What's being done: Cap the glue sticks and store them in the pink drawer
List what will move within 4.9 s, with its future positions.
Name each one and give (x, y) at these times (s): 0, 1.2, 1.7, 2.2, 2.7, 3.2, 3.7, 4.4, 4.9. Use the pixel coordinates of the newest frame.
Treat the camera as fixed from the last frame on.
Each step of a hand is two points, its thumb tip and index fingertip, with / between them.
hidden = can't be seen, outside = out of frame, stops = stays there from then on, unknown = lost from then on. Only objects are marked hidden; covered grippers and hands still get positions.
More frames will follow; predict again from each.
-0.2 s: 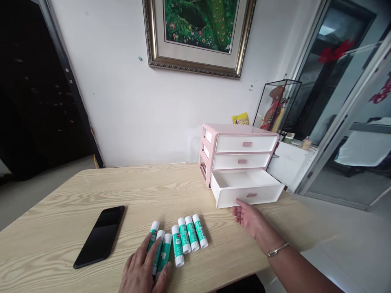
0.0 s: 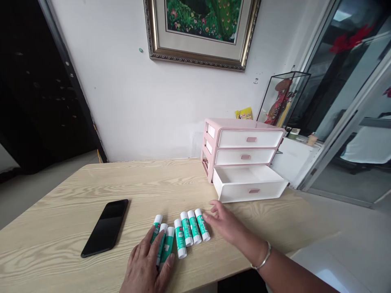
bunch of green and white glue sticks: (194, 227) (186, 226) (190, 220) (219, 167) (226, 172) (225, 175) (229, 175) (237, 176) (237, 176)
bunch of green and white glue sticks: (162, 242) (162, 242) (162, 242) (162, 242) (162, 242) (162, 242) (162, 242) (166, 255) (174, 242)
left hand: (167, 255)/(165, 232) (167, 255)/(166, 232) (166, 256)/(167, 233) (166, 255)/(168, 234) (166, 255)/(168, 233) (167, 256)/(168, 233) (166, 255)/(160, 227) (157, 253)/(146, 231) (160, 254)/(151, 231)
right hand: (203, 215)/(207, 205) (189, 239)/(183, 215) (198, 228)/(187, 213) (222, 174)/(214, 160) (232, 180)/(223, 170) (228, 183)/(222, 175) (202, 192)/(192, 184) (172, 256)/(162, 242) (181, 243)/(174, 237)

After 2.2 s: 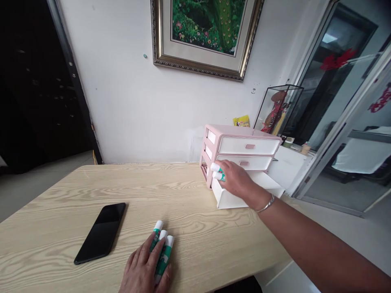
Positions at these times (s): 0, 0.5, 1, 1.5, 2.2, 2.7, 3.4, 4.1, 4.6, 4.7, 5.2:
bunch of green and white glue sticks: (219, 173) (225, 178) (224, 180) (228, 181) (236, 182) (236, 182) hidden hidden hidden hidden hidden
bunch of green and white glue sticks: (161, 248) (161, 248) (161, 248) (161, 248) (163, 262) (172, 249) (224, 173) (230, 182) hidden hidden hidden
left hand: (164, 263)/(166, 240) (164, 262)/(167, 239) (164, 263)/(166, 239) (164, 262)/(159, 233) (155, 260)/(144, 236) (158, 261)/(148, 237) (159, 262)/(158, 243) (160, 263)/(162, 247) (161, 265)/(163, 249) stops
right hand: (222, 179)/(214, 165) (230, 186)/(222, 176) (227, 189)/(221, 180) (202, 197)/(192, 188) (170, 263)/(160, 249) (180, 250)/(173, 243) (228, 180)/(222, 170) (227, 182)/(228, 176) (242, 199)/(252, 191) (239, 199)/(254, 193) (231, 191)/(250, 186)

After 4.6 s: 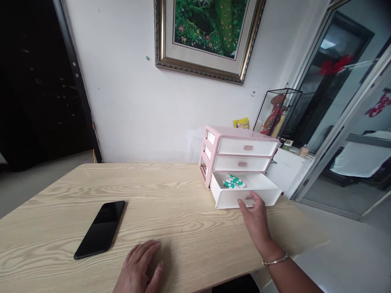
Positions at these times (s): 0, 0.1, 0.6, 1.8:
white drawer with pink handle: (248, 196) (248, 197) (245, 192) (237, 180)
right hand: (240, 199)/(250, 192) (237, 199)/(252, 193) (229, 191)/(248, 186) (222, 180)/(238, 176)

